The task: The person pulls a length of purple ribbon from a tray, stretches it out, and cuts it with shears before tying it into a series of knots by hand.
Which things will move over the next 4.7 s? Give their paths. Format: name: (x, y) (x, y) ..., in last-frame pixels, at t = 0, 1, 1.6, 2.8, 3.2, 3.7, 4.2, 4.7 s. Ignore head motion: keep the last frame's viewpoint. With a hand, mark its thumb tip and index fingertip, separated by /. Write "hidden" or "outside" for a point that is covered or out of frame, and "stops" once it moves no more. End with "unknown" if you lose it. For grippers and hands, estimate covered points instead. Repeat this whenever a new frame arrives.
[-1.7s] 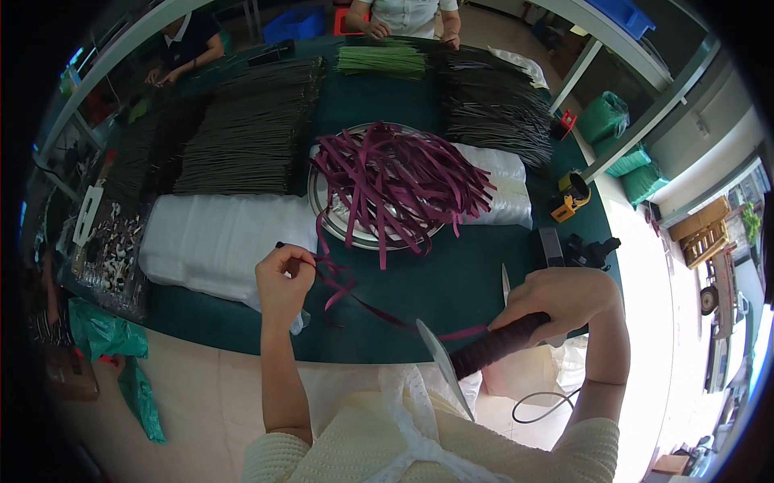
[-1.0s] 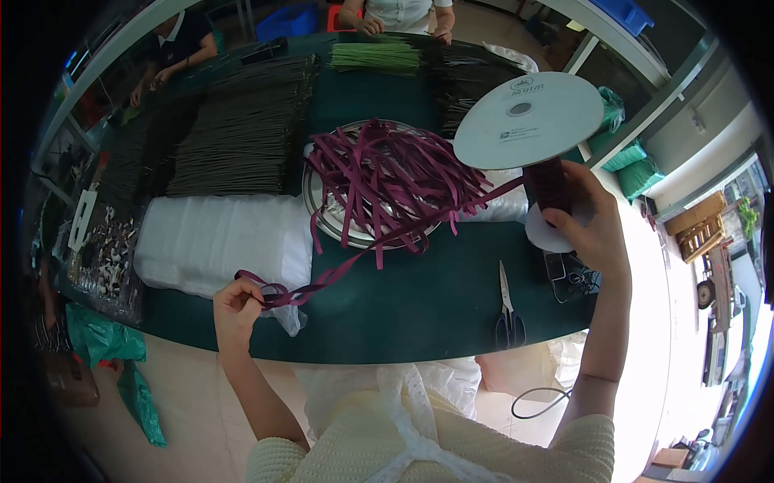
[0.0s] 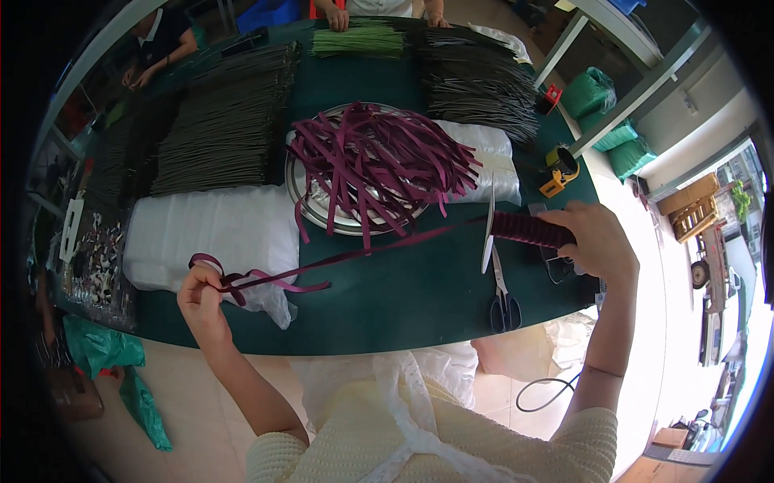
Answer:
white spool of purple ribbon: (535, 231) (574, 189) (573, 165) (526, 164) stops
long unwound purple ribbon: (357, 254) (371, 209) (459, 274) (360, 274) (369, 261) (369, 264) stops
cut purple ribbon strip: (278, 283) (278, 298) (278, 291) (350, 335) (372, 317) (375, 308) (379, 312) (382, 302)
left hand: (215, 289)/(217, 290) (211, 291)/(209, 293) (260, 333)/(260, 332) (340, 301)/(352, 263) (356, 295)/(357, 265) (371, 300)/(369, 279) (366, 295)/(368, 283) (361, 300)/(367, 291)
right hand: (565, 253)/(544, 219) (597, 197)/(591, 157) (571, 193)/(573, 175) (430, 344)/(418, 313) (370, 297)/(363, 285) (380, 291)/(382, 286) (378, 297)/(382, 281) (374, 312)/(382, 296)

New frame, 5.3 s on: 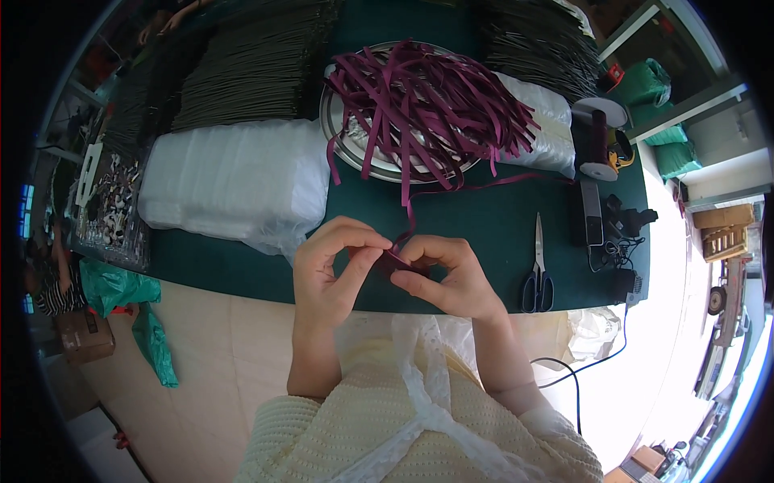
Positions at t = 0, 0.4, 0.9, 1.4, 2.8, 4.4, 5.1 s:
long unwound purple ribbon: (411, 217) (410, 229) (422, 229) (431, 222) (445, 222) (458, 219) (460, 218)
cut purple ribbon strip: (397, 257) (354, 251) (345, 245) (354, 240) (355, 248) stops
left hand: (377, 251)/(383, 244) (299, 227)/(300, 222) (235, 231)/(236, 220) (238, 230)/(240, 220) (227, 245)/(230, 234) (431, 274)/(437, 241) (431, 267)/(430, 275)
right hand: (399, 278)/(405, 274) (407, 279)/(401, 281) (447, 264)/(442, 264) (467, 254)/(461, 243) (467, 258)/(472, 255) (447, 271)/(447, 266) (457, 270)/(458, 263)

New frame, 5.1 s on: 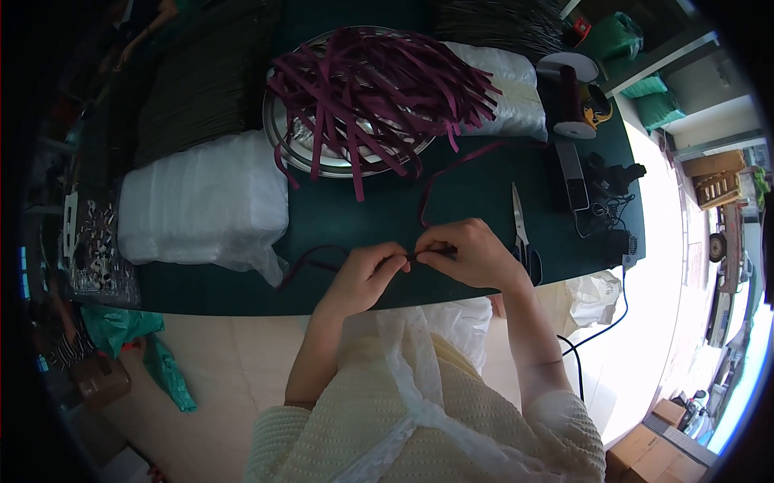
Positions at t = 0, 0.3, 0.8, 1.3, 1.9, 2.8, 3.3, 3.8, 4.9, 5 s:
blue-handled shears: (522, 239) (522, 239) (521, 243) (460, 320) (413, 302) (414, 298) (419, 301) (535, 251) (515, 226) (515, 226)
long unwound purple ribbon: (424, 203) (444, 203) (440, 201) (430, 235) stops
cut purple ribbon strip: (324, 254) (306, 251) (304, 255) (303, 251) (308, 255) (307, 256) (309, 257) (310, 255) (324, 275) (324, 275)
left hand: (402, 259)/(403, 267) (380, 240)/(383, 249) (376, 248)/(379, 257) (368, 247)/(373, 259) (367, 260)/(375, 268) (369, 264)/(376, 273) (374, 262)/(381, 274) (372, 257)/(377, 263) (402, 269)/(410, 280) (405, 270)/(411, 281)
right hand: (429, 258)/(429, 251) (541, 193)/(549, 174) (523, 267)/(536, 242) (474, 349)/(461, 317) (435, 325)/(408, 301) (424, 322)/(410, 298) (426, 321)/(416, 301) (526, 255)/(537, 250) (418, 273)/(420, 262) (420, 272)/(421, 264)

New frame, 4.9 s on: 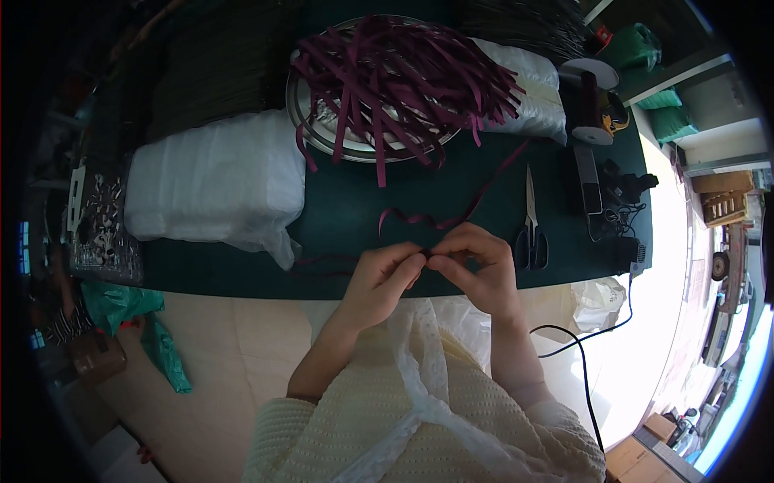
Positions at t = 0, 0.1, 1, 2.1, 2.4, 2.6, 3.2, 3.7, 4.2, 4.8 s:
long unwound purple ribbon: (447, 223) (447, 223) (447, 223) (479, 193) (479, 192) (479, 193) (478, 192) (440, 223) (421, 219) (454, 219)
cut purple ribbon strip: (339, 260) (339, 260) (431, 257) (411, 219) (432, 217) (431, 218) (431, 245) (475, 264) (477, 264) (482, 255)
left hand: (419, 258)/(425, 270) (422, 260)/(427, 271) (340, 128)/(333, 103) (411, 245)/(406, 235) (421, 251)/(420, 242) (421, 254)/(421, 245) (425, 256)/(422, 237) (367, 298)/(366, 290) (339, 280)/(330, 266) (419, 235)/(422, 231)
right hand: (435, 263)/(437, 252) (436, 262)/(439, 254) (484, 299)/(486, 294) (429, 238)/(428, 228) (431, 231)/(428, 225) (429, 233)/(427, 226) (437, 231)/(436, 223) (500, 211)/(497, 206) (458, 220)/(455, 200) (489, 214)/(489, 206)

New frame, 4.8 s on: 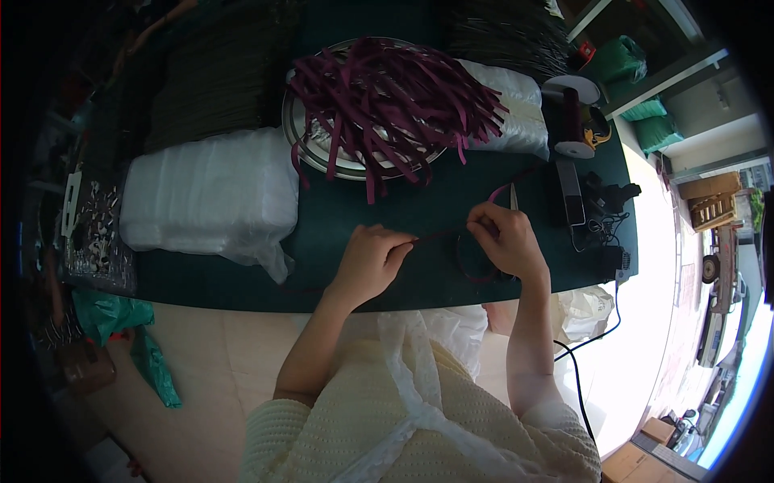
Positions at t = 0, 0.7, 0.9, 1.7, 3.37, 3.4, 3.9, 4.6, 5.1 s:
white spool of purple ribbon: (571, 116) (571, 116) (571, 116) (571, 116) (571, 116) (571, 116) (610, 100) (487, 285) (451, 286)
long unwound purple ribbon: (441, 234) (415, 234) (413, 239) (392, 232) (431, 215) (431, 214) (439, 215) (505, 247) (445, 264)
cut purple ribbon strip: (469, 268) (476, 254) (477, 252) (476, 251) hidden hidden hidden hidden hidden
left hand: (409, 249)/(411, 246) (321, 266)/(323, 260) (311, 283)/(314, 276) (269, 241)/(266, 229) (330, 253)/(331, 246) (331, 255)/(331, 248) (349, 252)/(351, 248) (475, 242)/(483, 237) (417, 256)/(431, 248)
right hand: (476, 228)/(475, 221) (516, 211)/(516, 208) (521, 207)/(522, 205) (512, 222)/(514, 221) (588, 152)/(597, 137) (586, 152)/(593, 136) (623, 136)/(623, 129) (593, 279)/(568, 282) (522, 286)/(505, 268)

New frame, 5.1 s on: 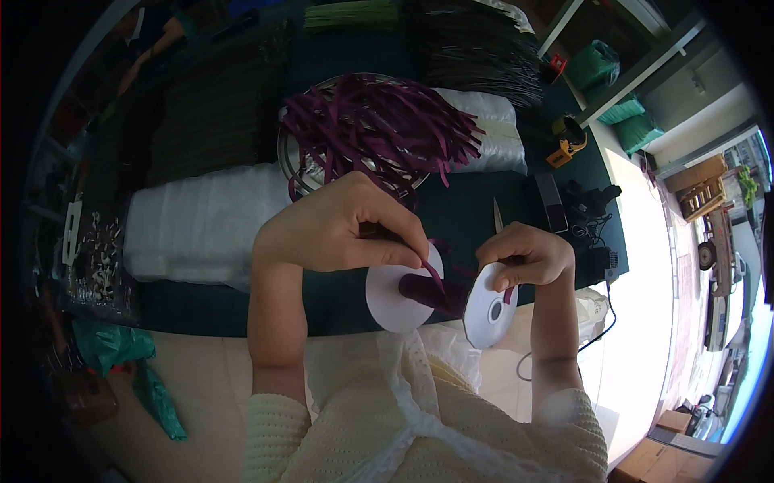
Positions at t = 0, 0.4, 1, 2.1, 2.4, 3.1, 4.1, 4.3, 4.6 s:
white spool of purple ribbon: (441, 296) (508, 287) (518, 314) (458, 249) (466, 335) (491, 201) (501, 231) (526, 162) (554, 197)
long unwound purple ribbon: (434, 275) (464, 246) (411, 239) (334, 233) (454, 273) (407, 264) (348, 244) (333, 208) (351, 271)
left hand: (408, 268)/(419, 260) (386, 235)/(387, 236) (316, 217)/(316, 230) (468, 288)/(481, 256) (423, 250)/(433, 253) (322, 265)/(337, 271) (209, 225)/(222, 224) (196, 245)/(207, 244) (160, 314)/(165, 308)
right hand: (506, 289)/(491, 275) (592, 263)/(573, 263) (607, 286)/(586, 287) (565, 270)/(553, 272) (539, 301)/(518, 299) (530, 236)/(526, 221) (555, 256)/(548, 247) (576, 224)/(573, 208) (632, 203)/(619, 174)

